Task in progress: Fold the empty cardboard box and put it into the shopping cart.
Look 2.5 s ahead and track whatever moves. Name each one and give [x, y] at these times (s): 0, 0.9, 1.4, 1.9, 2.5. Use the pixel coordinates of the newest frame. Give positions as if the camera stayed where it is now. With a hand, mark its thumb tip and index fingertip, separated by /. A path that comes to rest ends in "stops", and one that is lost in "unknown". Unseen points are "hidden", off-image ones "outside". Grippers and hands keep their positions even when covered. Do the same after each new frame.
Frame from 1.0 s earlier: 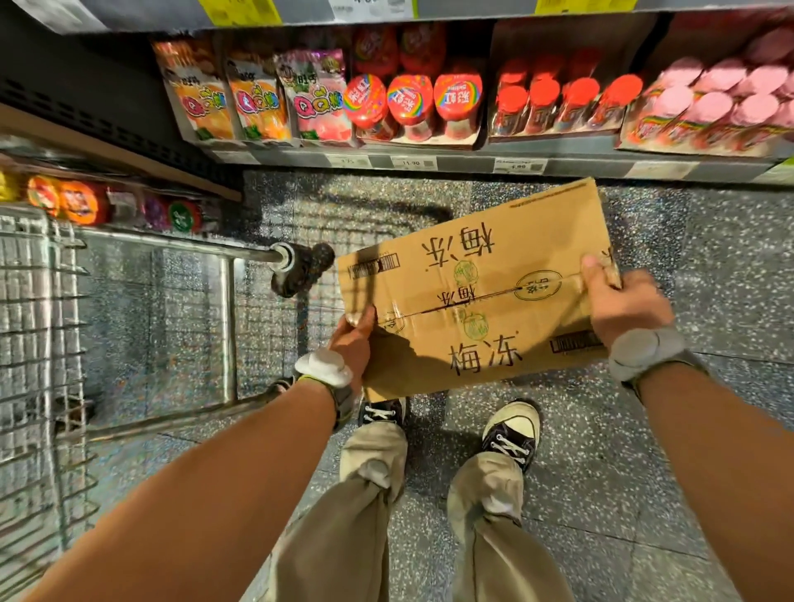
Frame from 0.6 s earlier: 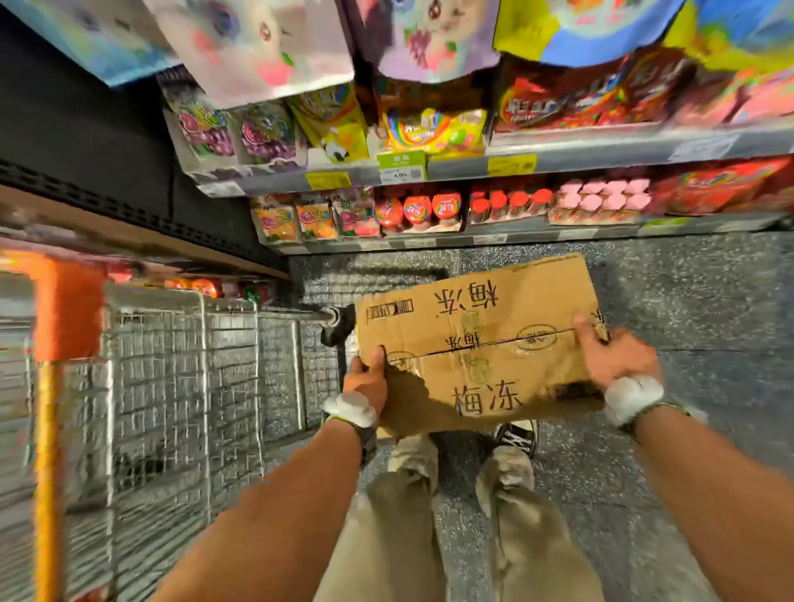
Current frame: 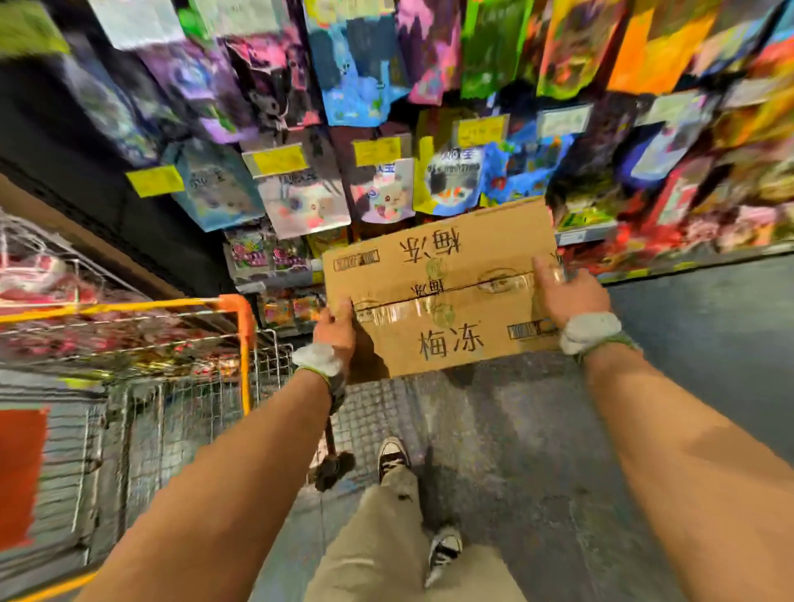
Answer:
brown cardboard box with Chinese print: [440, 292] outside outside [98, 441] [86, 470]
left hand: [348, 301]/[346, 314] outside outside [6, 452]/[21, 460] outside
right hand: [540, 259]/[565, 287] [142, 309]/[267, 328] [31, 434]/[126, 445] [143, 411]/[220, 420] [144, 467]/[187, 459]

